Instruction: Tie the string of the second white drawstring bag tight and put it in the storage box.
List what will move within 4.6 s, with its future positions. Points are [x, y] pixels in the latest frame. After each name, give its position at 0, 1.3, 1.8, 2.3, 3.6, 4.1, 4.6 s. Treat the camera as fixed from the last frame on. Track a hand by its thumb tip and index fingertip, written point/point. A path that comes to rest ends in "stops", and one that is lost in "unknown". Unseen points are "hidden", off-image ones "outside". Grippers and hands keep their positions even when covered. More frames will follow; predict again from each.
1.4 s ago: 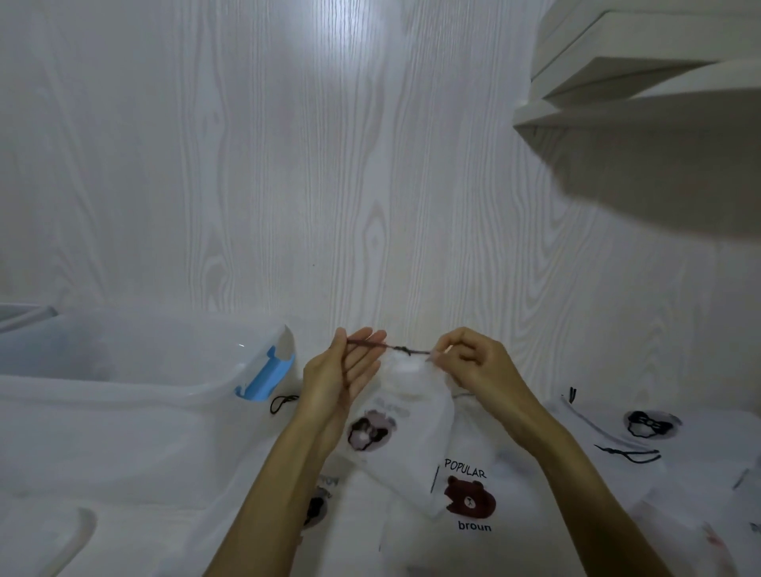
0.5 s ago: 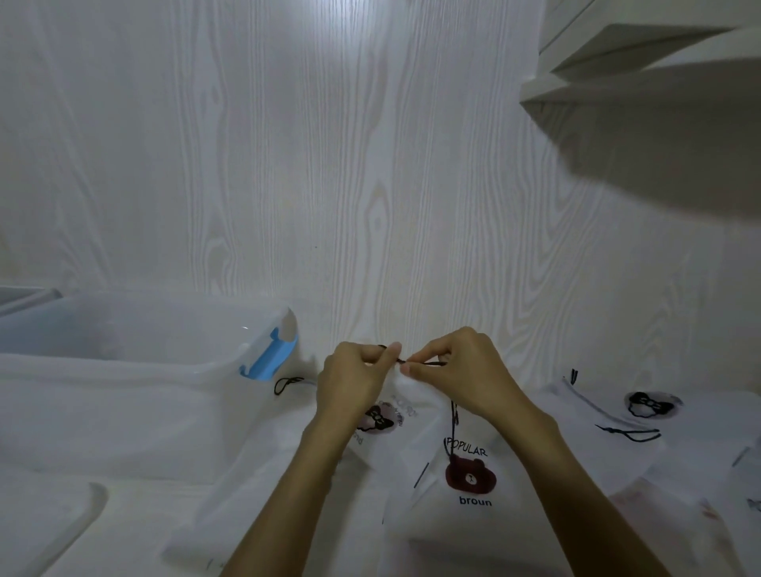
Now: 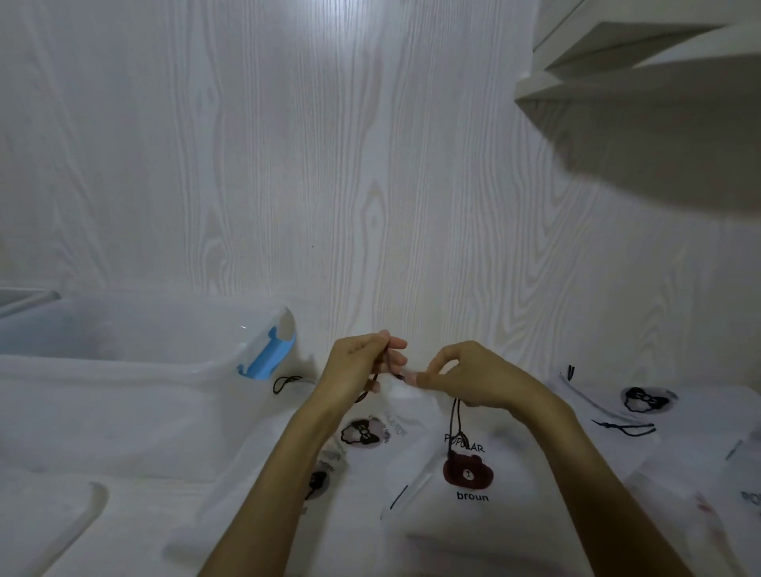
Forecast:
white drawstring bag with black bow print: [383, 438] [401, 448] [401, 452] [376, 482] [396, 458] [379, 444] [375, 446]
left hand: [389, 331]/[410, 348] [412, 339]/[427, 359] [419, 351]/[431, 363] [413, 372]/[416, 395] [393, 360]/[405, 347] [392, 327]/[395, 309] [394, 329]/[392, 321]
right hand: [403, 373]/[417, 383] [414, 332]/[409, 330] [398, 338]/[394, 338] [415, 372]/[406, 374] [400, 357]/[393, 363] [400, 332]/[392, 347] [400, 332]/[388, 343]

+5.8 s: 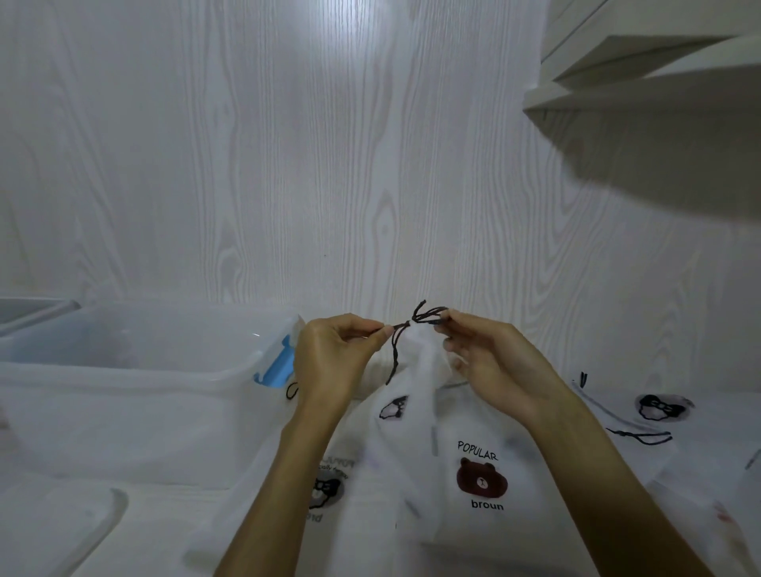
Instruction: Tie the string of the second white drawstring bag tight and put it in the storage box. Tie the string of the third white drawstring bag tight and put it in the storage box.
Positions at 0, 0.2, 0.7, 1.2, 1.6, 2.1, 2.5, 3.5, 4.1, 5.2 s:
white drawstring bag with black bow print: [404, 422] [382, 416] [382, 421] [349, 427] [317, 347] [200, 291] [154, 301] [178, 354] stops
small white drawstring bag with bear print: [326, 489] [326, 489] [326, 489] [326, 489] [326, 489] [326, 489] [326, 489] [326, 489] [343, 517] [399, 395]
left hand: [391, 326]/[386, 325] [385, 326]/[379, 325] [389, 338]/[387, 341] [383, 338]/[362, 314] [277, 230]/[278, 221] [79, 232]/[70, 257] [63, 263]/[24, 285] [350, 390]/[357, 396] [344, 509]/[381, 470] [441, 301]/[428, 301]
right hand: [443, 318]/[435, 321] [452, 336]/[462, 347] [448, 320]/[450, 345] [442, 291]/[431, 287] [306, 417]/[355, 343] [317, 258]/[301, 261] [245, 291]/[276, 262] [442, 380]/[430, 380] [392, 404]/[380, 395] [490, 349]/[478, 352]

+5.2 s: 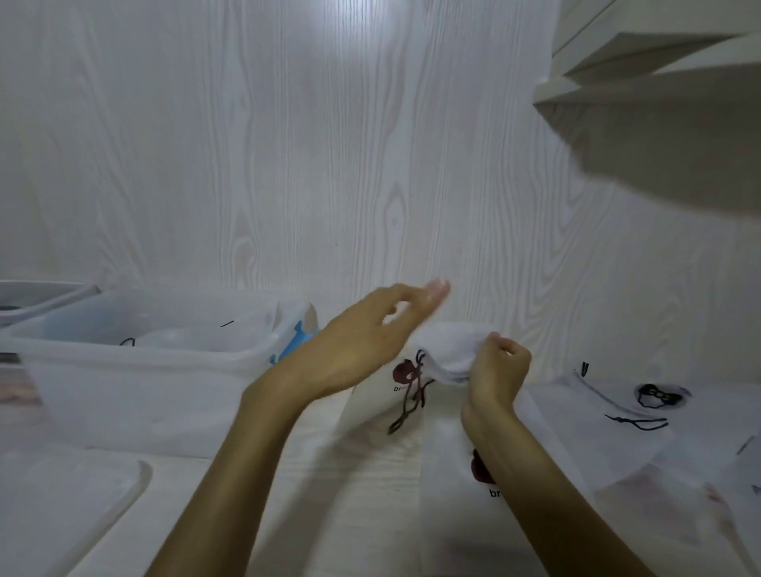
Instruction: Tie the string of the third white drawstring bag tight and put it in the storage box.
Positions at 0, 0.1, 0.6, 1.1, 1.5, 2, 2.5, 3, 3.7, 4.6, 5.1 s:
small white drawstring bag with bear print: [407, 378] [419, 369] [421, 382] [425, 377] [404, 392] [448, 392] [440, 397] [436, 398] [418, 401] [375, 431] [401, 452]
left hand: [451, 286]/[437, 288] [480, 392]/[459, 306] [392, 366]/[378, 337] [419, 303]/[415, 345] [338, 307]/[344, 329] [362, 336]/[347, 342] [328, 318]/[328, 327] [361, 324]/[334, 330] [403, 334]/[407, 348] [393, 314]/[415, 326] [452, 379]/[478, 379]
right hand: [495, 336]/[483, 340] [495, 340]/[477, 338] [472, 326]/[463, 337] [489, 316]/[477, 326] [488, 321]/[517, 352] [573, 318]/[581, 345] [549, 322]/[558, 349] [457, 340]/[467, 374] [427, 350]/[433, 310] [411, 364]/[432, 370] [428, 307]/[436, 344]

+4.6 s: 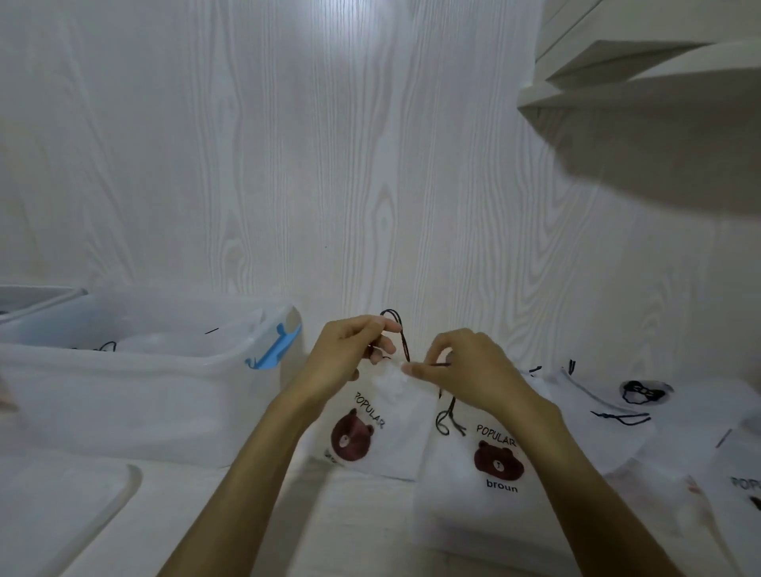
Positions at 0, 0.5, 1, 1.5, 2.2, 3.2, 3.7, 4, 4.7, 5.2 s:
small white drawstring bag with bear print: [363, 431] [386, 451] [384, 452] [381, 444] [380, 449] [353, 460] [363, 446] [375, 393] [331, 441] [342, 451]
left hand: [382, 316]/[403, 327] [440, 378]/[466, 379] [421, 354]/[435, 374] [414, 337]/[422, 340] [397, 345]/[400, 333] [395, 333]/[398, 316] [367, 307]/[389, 312] [350, 268]/[380, 273] [373, 316]/[391, 332] [392, 326]/[410, 337]
right hand: [400, 364]/[421, 370] [416, 309]/[423, 344] [437, 376]/[415, 360] [416, 329]/[429, 349] [393, 358]/[397, 352] [433, 317]/[455, 344] [462, 284]/[466, 312] [465, 259]/[477, 301] [392, 393]/[386, 409] [401, 346]/[385, 361]

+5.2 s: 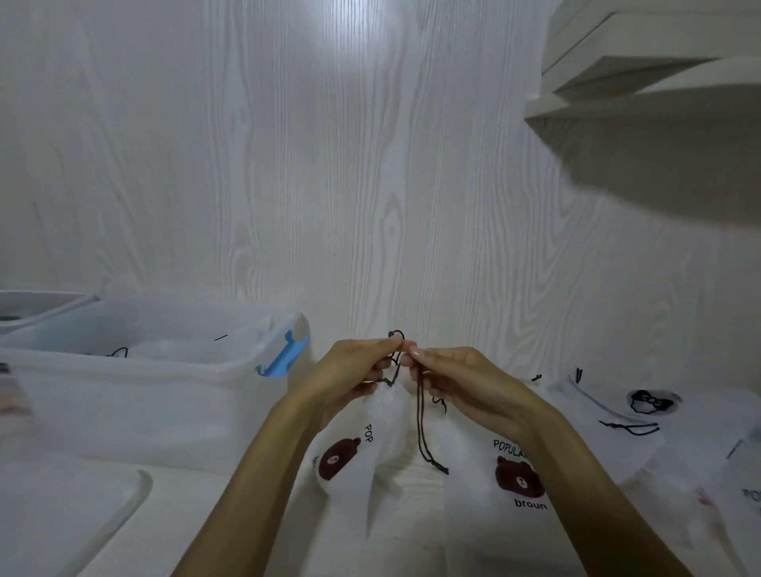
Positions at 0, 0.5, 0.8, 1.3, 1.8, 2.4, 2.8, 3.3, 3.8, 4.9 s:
small white drawstring bag with bear print: [351, 458] [375, 454] [374, 460] [379, 458] [385, 463] [383, 436] [385, 443] [382, 449] [380, 435] [383, 426]
left hand: [400, 333]/[418, 344] [402, 338]/[415, 358] [400, 358]/[409, 374] [422, 352]/[434, 371] [415, 365]/[431, 382] [401, 339]/[408, 338] [406, 366]/[416, 356] [407, 380]/[423, 368] [407, 336]/[411, 308] [400, 328]/[397, 313]
right hand: [410, 353]/[394, 368] [411, 346]/[401, 344] [405, 348]/[397, 347] [417, 316]/[409, 325] [413, 375]/[407, 368] [421, 340]/[423, 346] [420, 355]/[394, 347] [411, 382]/[402, 375] [413, 349]/[408, 348] [418, 322]/[415, 324]

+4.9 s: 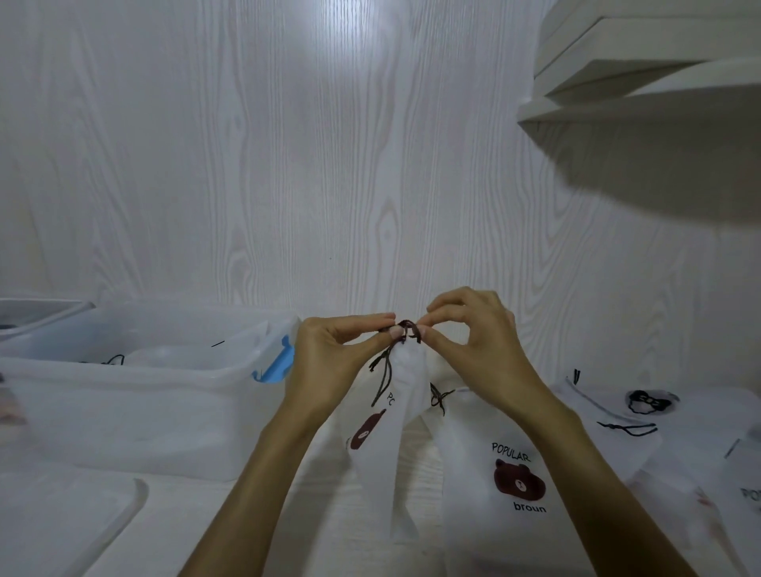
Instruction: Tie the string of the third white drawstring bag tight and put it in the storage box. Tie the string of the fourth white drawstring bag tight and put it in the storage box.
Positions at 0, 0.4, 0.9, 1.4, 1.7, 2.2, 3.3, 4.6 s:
small white drawstring bag with bear print: [380, 431] [393, 414] [392, 418] [388, 425] [358, 359] [168, 328] [177, 348] [185, 355]
large white drawstring bag with bear print: [518, 483] [518, 483] [518, 483] [518, 483] [518, 483] [518, 483] [518, 483] [462, 494]
left hand: [396, 332]/[393, 317] [377, 318]/[375, 317] [366, 318]/[369, 317] [406, 378]/[407, 349] [369, 274]/[337, 281] [70, 213]/[79, 254] [137, 342]/[139, 357] [391, 416]/[404, 418]
right hand: [414, 326]/[412, 328] [451, 309]/[448, 311] [438, 315]/[434, 321] [416, 311]/[403, 305] [389, 334]/[398, 312] [246, 355]/[242, 349] [245, 341]/[259, 362] [470, 452]/[426, 385]

